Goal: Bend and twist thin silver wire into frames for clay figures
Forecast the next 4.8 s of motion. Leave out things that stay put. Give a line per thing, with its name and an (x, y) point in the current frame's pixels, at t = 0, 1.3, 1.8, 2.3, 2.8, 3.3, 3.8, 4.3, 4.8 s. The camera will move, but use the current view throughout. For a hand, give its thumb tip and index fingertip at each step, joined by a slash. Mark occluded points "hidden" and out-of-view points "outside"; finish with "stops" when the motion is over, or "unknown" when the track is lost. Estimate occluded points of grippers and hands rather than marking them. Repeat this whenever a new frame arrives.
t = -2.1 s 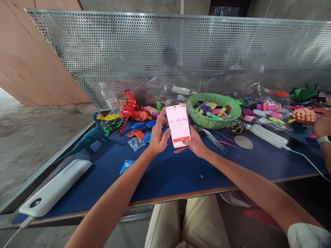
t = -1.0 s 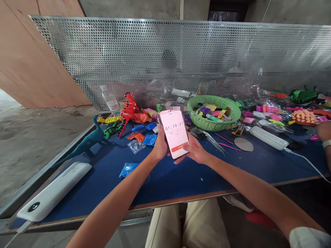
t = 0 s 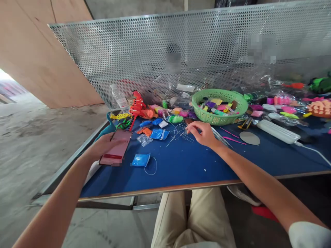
thin silver wire frame: (178, 133) (180, 134) (177, 128) (180, 114) (178, 120) (175, 129) (174, 128) (181, 135) (185, 140)
right hand: (190, 128)/(187, 131) (188, 130)/(186, 131) (191, 125)/(188, 125) (193, 121)/(192, 120) (186, 125)/(186, 124) (183, 132)/(181, 131) (190, 130)/(185, 128) (195, 119)/(192, 113) (188, 128)/(185, 126)

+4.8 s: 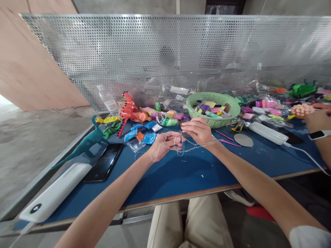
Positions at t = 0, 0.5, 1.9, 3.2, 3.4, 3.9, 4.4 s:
thin silver wire frame: (181, 145) (180, 145) (175, 142) (169, 137) (170, 137) (170, 139) (172, 140)
left hand: (180, 139)/(181, 136) (181, 140)/(178, 136) (176, 136)/(176, 134) (173, 132)/(173, 130) (173, 132)/(173, 130) (175, 132)/(175, 130) (174, 131)/(176, 133)
right hand: (184, 132)/(181, 130) (183, 131)/(181, 132) (177, 136)/(177, 141) (178, 137)/(172, 140) (176, 141)/(172, 140) (175, 142)/(174, 140) (174, 140)/(178, 146)

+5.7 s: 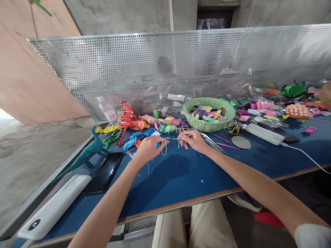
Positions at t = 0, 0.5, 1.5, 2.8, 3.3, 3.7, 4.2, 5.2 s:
thin silver wire frame: (173, 140) (172, 150) (175, 155) (172, 149) stops
left hand: (168, 143)/(167, 144) (160, 138)/(164, 134) (171, 146)/(172, 143) (169, 139)/(170, 143) (173, 143)/(174, 145) (173, 143)/(174, 144) (173, 142)/(174, 141) (172, 142)/(175, 140)
right hand: (180, 136)/(178, 141) (178, 145)/(177, 150) (179, 147)/(180, 149) (177, 146)/(177, 146) (177, 149)/(178, 151) (176, 145)/(179, 148) stops

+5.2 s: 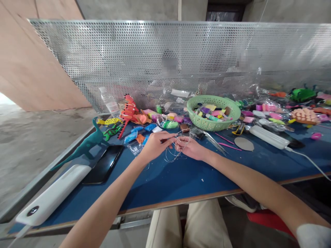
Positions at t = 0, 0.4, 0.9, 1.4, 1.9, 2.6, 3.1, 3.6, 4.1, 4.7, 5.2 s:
thin silver wire frame: (175, 147) (174, 147) (173, 146) (171, 149) (170, 158) (168, 160) (173, 153) (173, 153) (173, 157) (173, 156) (172, 154)
left hand: (175, 139)/(178, 137) (174, 137)/(176, 135) (171, 136)/(173, 139) (170, 138)/(173, 138) (175, 147)/(175, 148) (171, 145)/(172, 146) (173, 159)/(171, 155) (172, 158)/(172, 156) (176, 160)/(177, 157) (173, 154)/(176, 155) (173, 150)/(174, 150)
right hand: (178, 142)/(179, 145) (177, 143)/(178, 147) (181, 140)/(178, 135) (183, 136)/(178, 135) (178, 153)/(175, 152) (175, 153)/(175, 155) (176, 146)/(176, 149) stops

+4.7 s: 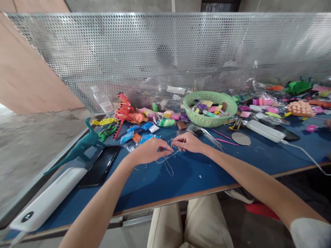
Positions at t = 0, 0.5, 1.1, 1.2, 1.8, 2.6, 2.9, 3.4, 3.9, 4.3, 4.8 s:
thin silver wire frame: (170, 154) (169, 152) (171, 142) (172, 139) (172, 137) (174, 138) (176, 140) (178, 138) (175, 138) stops
left hand: (170, 153)/(173, 154) (169, 149)/(171, 149) (169, 142)/(171, 141) (169, 139)/(171, 138) (169, 135)/(169, 131) (171, 138)/(171, 138) (169, 137)/(169, 137) (170, 140)/(171, 136) (169, 142)/(172, 139) (168, 143)/(170, 141) (169, 143)/(170, 141)
right hand: (173, 144)/(173, 147) (173, 144)/(172, 148) (174, 140)/(173, 143) (174, 138)/(174, 142) (173, 139)/(171, 136) (176, 134)/(174, 136) (175, 135)/(172, 135) (179, 131)/(178, 133) (178, 131)/(178, 135) (176, 135)/(176, 137) (177, 132)/(178, 136)

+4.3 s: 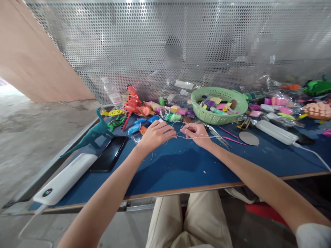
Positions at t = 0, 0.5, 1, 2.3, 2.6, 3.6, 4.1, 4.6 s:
left hand: (175, 136)/(176, 135) (176, 136)/(176, 135) (175, 136)/(173, 134) (172, 129)/(172, 131) (170, 128)/(171, 129) (173, 130)/(176, 125) (175, 140)/(182, 126) (177, 139)/(180, 127)

